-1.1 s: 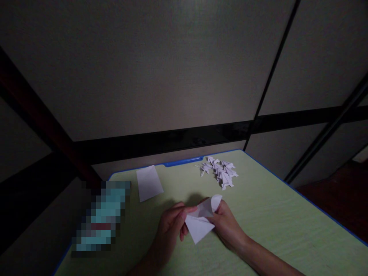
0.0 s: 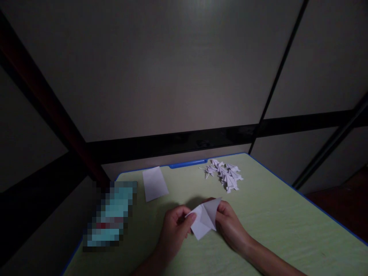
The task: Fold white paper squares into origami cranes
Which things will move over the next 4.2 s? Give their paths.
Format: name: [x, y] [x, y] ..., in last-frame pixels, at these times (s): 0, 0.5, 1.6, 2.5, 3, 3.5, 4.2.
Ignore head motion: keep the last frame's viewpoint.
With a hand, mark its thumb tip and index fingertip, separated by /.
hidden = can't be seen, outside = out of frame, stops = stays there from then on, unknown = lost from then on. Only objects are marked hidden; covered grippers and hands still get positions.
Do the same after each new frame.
white creased origami paper: [204, 218] [205, 227] [201, 229] [201, 227] [198, 223] [198, 222] [201, 220]
left hand: [197, 214]/[192, 224] [203, 223]/[199, 229] [199, 217]/[195, 231] [201, 227]/[202, 227] [198, 214]/[195, 224] [194, 213]/[196, 205] [192, 220]/[198, 213]
right hand: [203, 210]/[200, 212] [199, 221]/[198, 216] [201, 219]/[201, 220] [197, 210]/[207, 218] [201, 210]/[202, 207] [202, 207]/[201, 204] [207, 210]/[203, 209]

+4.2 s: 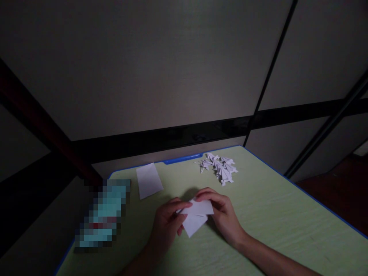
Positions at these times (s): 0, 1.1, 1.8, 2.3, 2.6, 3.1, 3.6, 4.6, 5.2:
white creased origami paper: [195, 215] [194, 210] [197, 227] [190, 216] [189, 216] [191, 220] [193, 224] [194, 213] [195, 210]
left hand: [187, 215]/[192, 208] [188, 206]/[187, 201] [193, 216]/[194, 218] [187, 206]/[187, 209] [188, 208]/[188, 210] [187, 204]/[184, 218] [191, 207]/[188, 220] [197, 220]/[192, 206] [196, 215]/[192, 211]
right hand: [201, 205]/[197, 204] [195, 208]/[196, 193] [196, 215]/[193, 218] [200, 225]/[187, 211] [194, 208]/[193, 213] [192, 207]/[196, 214] [191, 208]/[202, 211] [194, 203]/[201, 203] [192, 206]/[202, 214]

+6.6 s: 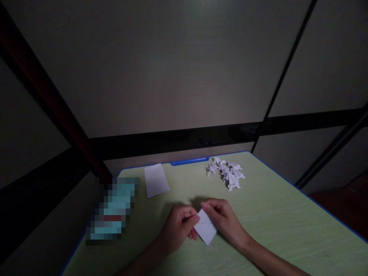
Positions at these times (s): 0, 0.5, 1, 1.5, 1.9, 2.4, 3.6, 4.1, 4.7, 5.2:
white creased origami paper: [205, 225] [201, 227] [198, 220] [190, 208] [191, 211] [192, 216] [197, 222] [196, 225] [204, 218] [195, 213]
left hand: [203, 216]/[198, 226] [199, 214]/[196, 223] [198, 207]/[194, 216] [194, 202]/[191, 211] [195, 205]/[194, 213] [198, 209]/[192, 218] [202, 217]/[196, 225] [199, 217]/[195, 216] [201, 218]/[198, 222] [199, 206]/[199, 215]
right hand: [202, 203]/[207, 218] [199, 208]/[210, 220] [200, 207]/[199, 215] [199, 216]/[197, 199] [202, 217]/[197, 211] [199, 215]/[200, 218] [198, 206]/[208, 213] [200, 213]/[203, 220] [200, 204]/[204, 206] [199, 209]/[199, 201]

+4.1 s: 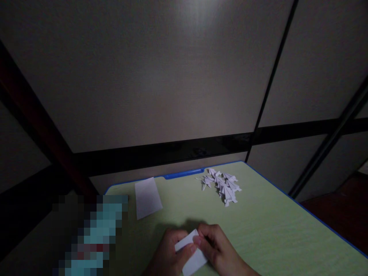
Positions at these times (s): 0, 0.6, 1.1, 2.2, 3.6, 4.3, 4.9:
white creased origami paper: [191, 252] [200, 244] [189, 238] [189, 235] [184, 230] [186, 233] [188, 236]
left hand: [194, 241]/[190, 240] [196, 243]/[193, 247] [193, 230]/[194, 238] [193, 228]/[193, 240] [191, 231]/[191, 234] [192, 233]/[193, 237] [194, 237]/[193, 241]
right hand: [195, 237]/[198, 245] [195, 227]/[200, 229] [193, 234]/[194, 222] [192, 236]/[196, 236] [193, 242]/[195, 249] [191, 237]/[201, 246] [191, 238]/[205, 246]

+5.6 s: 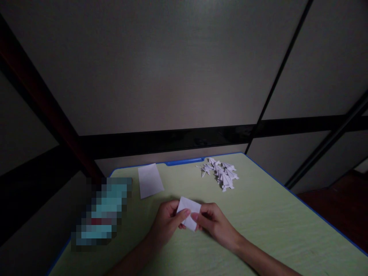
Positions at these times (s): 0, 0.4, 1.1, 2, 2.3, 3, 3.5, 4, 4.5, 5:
white creased origami paper: [189, 212] [187, 213] [185, 213] [189, 218] [188, 219] [189, 227] [191, 221] [188, 209] stops
left hand: [192, 210]/[192, 217] [192, 211]/[192, 214] [189, 209]/[187, 213] [196, 214]/[190, 223] [195, 215]/[189, 224] [196, 221]/[189, 229] [200, 225]/[199, 228] [193, 213]/[190, 219] [193, 210]/[190, 216] [194, 210]/[191, 217]
right hand: [191, 214]/[193, 230] [193, 211]/[196, 211] [191, 211]/[187, 213] [193, 207]/[199, 215] [191, 206]/[198, 212] [195, 214]/[200, 228] [196, 209]/[205, 229] [194, 209]/[198, 209] [194, 207]/[198, 201] [191, 213]/[200, 211]

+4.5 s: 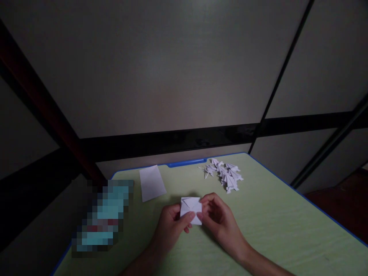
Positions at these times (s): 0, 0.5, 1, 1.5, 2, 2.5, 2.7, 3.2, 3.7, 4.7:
left hand: [197, 213]/[194, 219] [198, 214]/[196, 220] [197, 211]/[197, 213] [193, 209]/[196, 211] [192, 211]/[195, 212] [195, 210]/[196, 212] [194, 209]/[196, 211] [196, 211]/[196, 218] [195, 210]/[197, 215] [197, 212]/[197, 223]
right hand: [198, 211]/[202, 204] [196, 216]/[205, 214] [197, 212]/[196, 211] [196, 217]/[192, 219] [195, 218]/[192, 220] [195, 219]/[195, 217] [194, 218]/[197, 207] [193, 219]/[198, 223] [194, 214]/[198, 223] [194, 216]/[200, 232]

